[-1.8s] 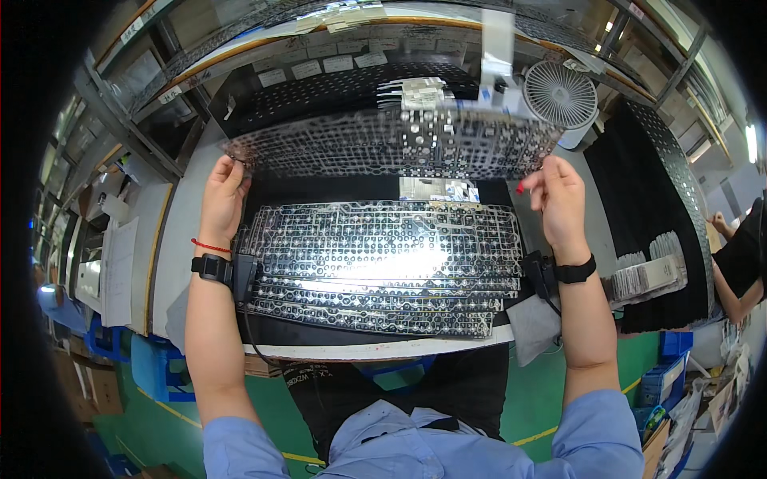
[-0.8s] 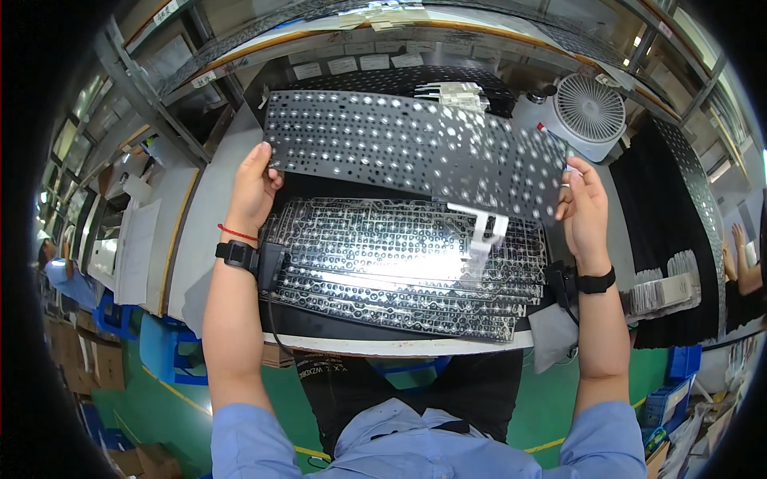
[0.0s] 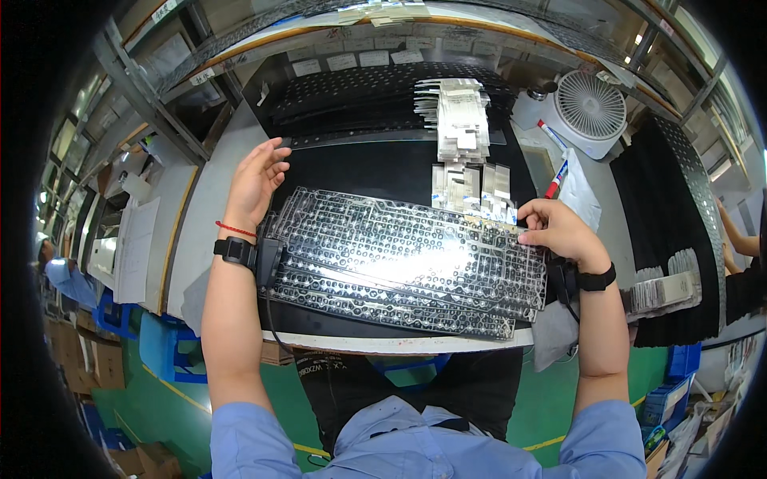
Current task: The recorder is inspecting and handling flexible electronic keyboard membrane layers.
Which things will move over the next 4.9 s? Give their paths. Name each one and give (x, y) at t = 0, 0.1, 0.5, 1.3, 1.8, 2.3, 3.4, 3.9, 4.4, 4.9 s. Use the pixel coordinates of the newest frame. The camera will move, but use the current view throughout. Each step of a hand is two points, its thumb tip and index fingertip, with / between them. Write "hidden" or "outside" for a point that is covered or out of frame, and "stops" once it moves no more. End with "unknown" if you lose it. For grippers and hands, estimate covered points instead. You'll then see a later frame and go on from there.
keyboard membrane sheet: (410, 242) (412, 240) (411, 242) (414, 204) (415, 168) (419, 156) (419, 150) (425, 158) (395, 120) (384, 92)
left hand: (268, 145)/(281, 140) (270, 146)/(283, 142) (282, 149)/(297, 151) (278, 144)/(305, 152) (276, 146)/(290, 145) (273, 146)/(285, 143) (254, 142)/(268, 142) (278, 147)/(285, 149) (253, 143)/(263, 140) (260, 144)/(274, 139)
right hand: (523, 241)/(518, 223) (524, 233)/(521, 221) (521, 235)/(524, 223) (531, 203)/(532, 202) (554, 173)/(549, 180) (564, 171)/(556, 178) (577, 166)/(568, 169) (566, 174)/(571, 150) (574, 173)/(574, 149) (517, 244)/(518, 227)

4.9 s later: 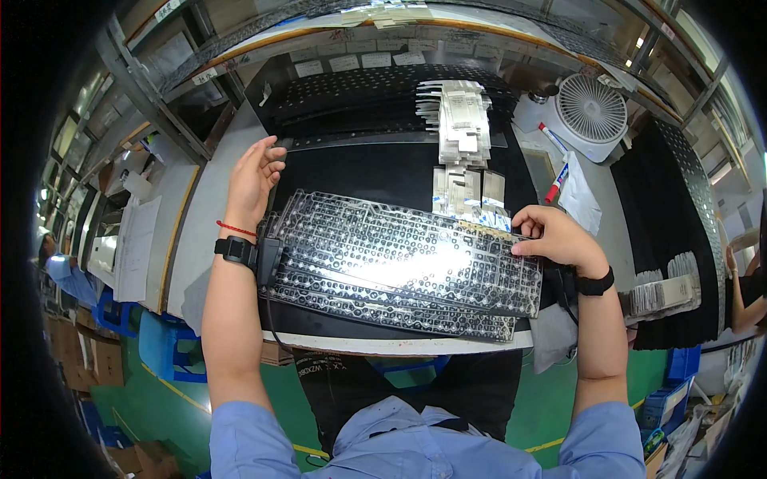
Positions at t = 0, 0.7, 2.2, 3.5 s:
keyboard membrane sheet: (410, 245) (415, 204) (424, 172) (409, 189)
left hand: (261, 144)/(275, 139) (290, 153)/(305, 158) (276, 146)/(289, 145) (276, 147)/(287, 146)
right hand: (517, 246)/(518, 229) (530, 207)/(530, 209) (565, 176)/(556, 172) (511, 221)/(508, 186)

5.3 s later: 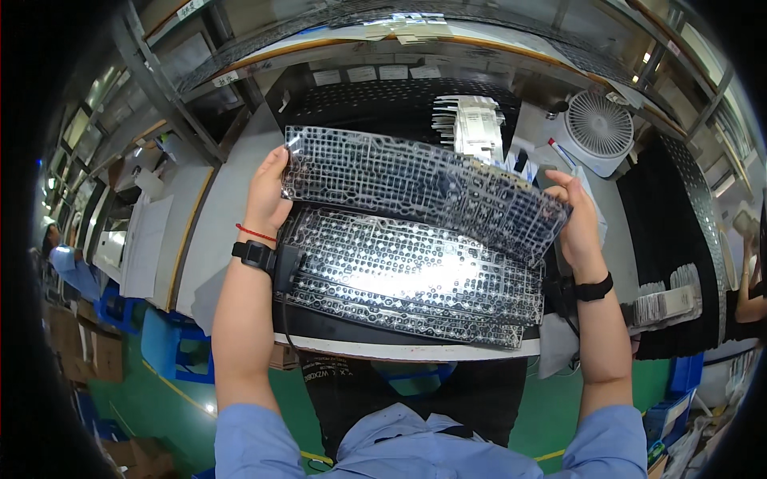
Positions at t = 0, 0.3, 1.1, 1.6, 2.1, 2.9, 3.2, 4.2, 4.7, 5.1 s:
keyboard membrane sheet: (425, 183) (423, 177) (441, 157) (441, 161) (404, 105) stops
keyboard membrane sheet: (415, 260) (415, 260) (415, 260) (415, 260) (415, 260) (421, 244) (424, 219) (430, 197) (429, 191) (429, 201)
left hand: (283, 148)/(298, 146) (283, 152)/(298, 149) (279, 149)/(292, 152) (297, 154)/(305, 157) (273, 143)/(282, 137) (293, 155)/(306, 154) (297, 154)/(314, 154) (292, 153)/(303, 156) (312, 167)/(304, 139) (337, 208)/(331, 189)
right hand: (570, 179)/(547, 174) (568, 180)/(552, 183) (592, 177)/(576, 178) (576, 184)/(578, 171) (562, 186)/(556, 189) (523, 229)/(525, 227) (530, 212)/(530, 214) (570, 181)/(564, 173) (554, 191)/(547, 178) (545, 196)/(537, 183)

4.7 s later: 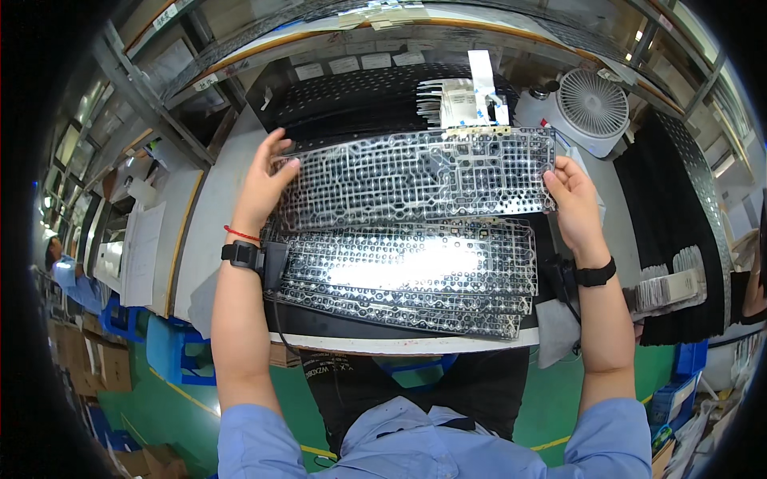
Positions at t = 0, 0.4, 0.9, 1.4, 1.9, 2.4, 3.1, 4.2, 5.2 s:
keyboard membrane sheet: (417, 178) (417, 189) (416, 188) (420, 152) (419, 174) (420, 193) (418, 161) (430, 162) (427, 154)
left hand: (296, 163)/(287, 135) (324, 202)/(317, 184) (271, 150)/(283, 154) (271, 144)/(286, 144) (294, 160)/(284, 136) (324, 203)/(319, 190) (255, 148)/(267, 151) (281, 159)/(293, 161) (278, 155)/(286, 152)
right hand: (547, 172)/(539, 159) (537, 178)/(529, 165) (543, 173)/(535, 161) (558, 166)/(550, 157) (549, 169)/(542, 154) (538, 174)/(530, 161) (555, 166)/(547, 156) (558, 163)/(548, 154) (564, 161)/(564, 151)

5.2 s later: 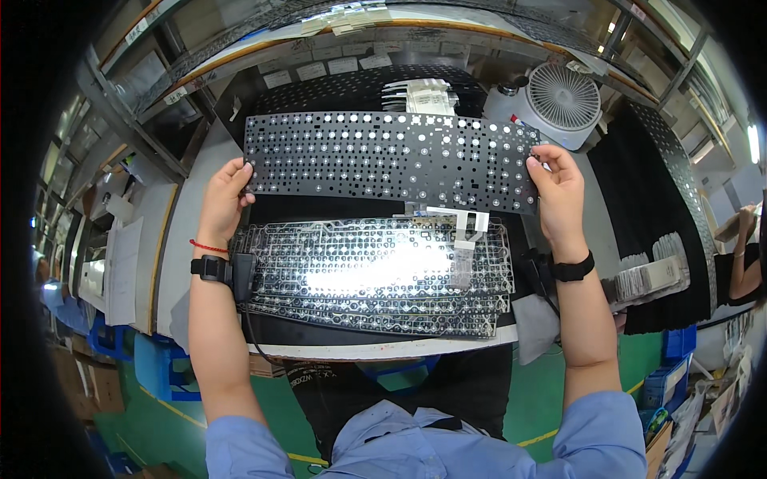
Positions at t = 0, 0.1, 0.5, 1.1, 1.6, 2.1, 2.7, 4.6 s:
keyboard membrane sheet: (393, 157) (388, 151) (351, 96) (351, 96) (351, 96) (351, 96) (351, 96) hidden
keyboard membrane sheet: (379, 257) (379, 257) (379, 257) (382, 206) (380, 165) (380, 165) (383, 152) (342, 96)
keyboard membrane sheet: hidden hidden hidden hidden (374, 268) (374, 268) (374, 268) (392, 197)
left hand: (247, 165)/(255, 162) (242, 163)/(250, 159) (223, 154)/(235, 153) (240, 159)/(258, 164) (241, 160)/(254, 163) (237, 160)/(250, 162) (241, 156)/(253, 155) (249, 161)/(268, 168)
right hand: (534, 156)/(534, 146) (536, 156)/(533, 149) (500, 184)/(498, 189) (500, 185)/(495, 185) (525, 158)/(514, 158) (534, 154)/(523, 157) (530, 161)/(528, 151) (519, 168)/(514, 164)

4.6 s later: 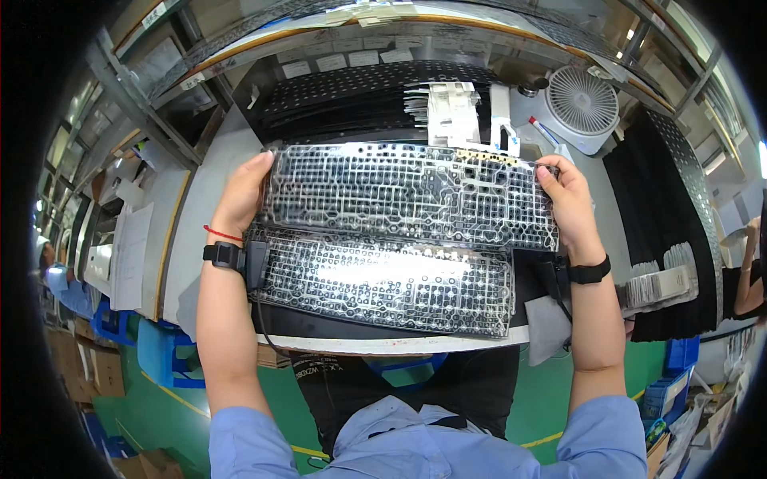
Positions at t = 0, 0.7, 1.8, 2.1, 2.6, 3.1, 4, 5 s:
keyboard membrane sheet: (410, 192) (402, 166) (415, 140) (392, 116) (375, 93) stops
keyboard membrane sheet: (382, 286) (382, 286) (382, 286) (382, 286) (382, 286) (382, 286) (387, 284) (406, 210)
left hand: (266, 150)/(286, 157) (258, 147)/(271, 152) (249, 146)/(256, 149) (239, 146)/(251, 145) (245, 147)/(256, 137) (249, 145)/(261, 138) (253, 147)/(264, 140) (283, 172)/(293, 164)
right hand: (538, 170)/(534, 165) (547, 162)/(536, 166) (572, 160)/(570, 147) (573, 157)/(561, 143) (494, 249)/(505, 235) (500, 271)/(491, 225) (494, 284)/(508, 252) (537, 167)/(533, 168)

